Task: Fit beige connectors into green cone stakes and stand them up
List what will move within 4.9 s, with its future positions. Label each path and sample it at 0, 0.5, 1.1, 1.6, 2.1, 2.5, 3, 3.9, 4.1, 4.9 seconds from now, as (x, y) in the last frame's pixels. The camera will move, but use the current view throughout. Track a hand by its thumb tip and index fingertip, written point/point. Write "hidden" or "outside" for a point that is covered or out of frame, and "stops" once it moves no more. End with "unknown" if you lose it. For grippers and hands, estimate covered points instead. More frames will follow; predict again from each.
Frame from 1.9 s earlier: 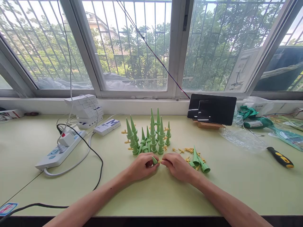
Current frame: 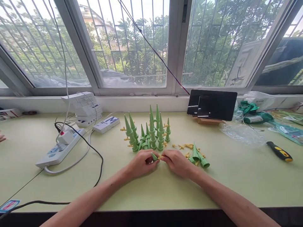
left hand: (157, 160)/(158, 161) (157, 159)/(159, 158) (158, 159)/(159, 159) (156, 161)/(159, 162) (157, 162)/(158, 163) (158, 161)/(157, 164) (159, 161)/(157, 163) (159, 159)/(157, 159) (159, 158)/(156, 160) (162, 164)/(151, 166)
right hand: (162, 157)/(163, 163) (162, 157)/(158, 159) (162, 158)/(159, 160) (162, 160)/(159, 160) (162, 160)/(158, 160) (162, 160)/(158, 160) (163, 160)/(155, 157) (163, 156)/(162, 156) (164, 154)/(162, 152) (159, 160)/(161, 162)

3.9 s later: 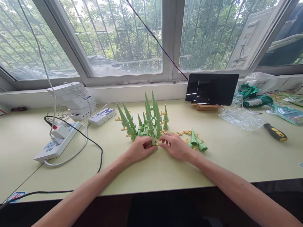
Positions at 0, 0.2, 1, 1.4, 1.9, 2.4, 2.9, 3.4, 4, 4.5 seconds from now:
green cone stake: (153, 142) (154, 141) (156, 142) (161, 146) (173, 101) (167, 96) (165, 105) stops
beige connector: (159, 144) (158, 144) hidden hidden hidden hidden hidden hidden (168, 105) (168, 105)
left hand: (157, 146)/(155, 147) (157, 146)/(154, 147) (160, 151)/(150, 153) (155, 147)/(150, 152) (154, 146)/(148, 153) (155, 147)/(148, 154) (156, 147)/(148, 154) (156, 147)/(149, 154) (156, 147)/(149, 155) (153, 143)/(144, 150)
right hand: (161, 144)/(159, 143) (161, 141)/(160, 140) (157, 147)/(159, 149) (162, 146)/(165, 149) (173, 98)/(175, 102) (167, 94)/(168, 97) (165, 103)/(169, 106) (165, 107)/(167, 108) (172, 109)/(173, 109) (173, 132)/(174, 137)

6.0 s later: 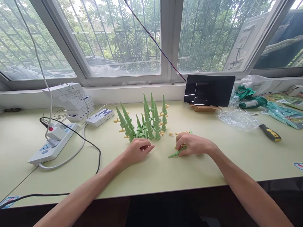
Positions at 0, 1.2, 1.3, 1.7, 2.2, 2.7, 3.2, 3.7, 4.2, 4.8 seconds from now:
green cone stake: hidden (160, 150) (159, 149) (157, 148) (155, 145) stops
beige connector: hidden hidden hidden hidden hidden hidden (177, 134) (177, 134) (177, 132) (164, 135)
left hand: (153, 146)/(147, 152) (155, 152)/(157, 146) (156, 150)/(157, 147) (155, 148)/(154, 149) (154, 147)/(149, 150) (154, 146)/(148, 150) (153, 147)/(146, 150) (153, 147)/(152, 149) (153, 147)/(152, 149) (153, 146)/(155, 144)

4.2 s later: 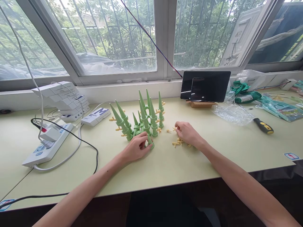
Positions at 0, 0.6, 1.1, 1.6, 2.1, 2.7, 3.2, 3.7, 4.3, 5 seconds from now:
beige connector: (175, 129) (161, 132) (159, 138) (158, 141) (157, 141) (159, 142) stops
left hand: (150, 145)/(150, 147) (151, 144)/(153, 141) (152, 143)/(153, 141) (152, 144)/(154, 142) (152, 143)/(151, 145) stops
right hand: (178, 129)/(175, 130) (165, 134)/(162, 135) (163, 138)/(160, 142) (161, 141)/(157, 145) (161, 141)/(157, 144) (161, 140)/(160, 144) (161, 144)/(161, 145) (161, 144)/(163, 146) stops

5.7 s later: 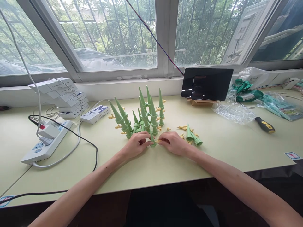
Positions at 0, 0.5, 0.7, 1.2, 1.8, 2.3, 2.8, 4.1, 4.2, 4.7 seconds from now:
right hand: (160, 142)/(160, 145) (160, 141)/(162, 147) (159, 141)/(163, 147) stops

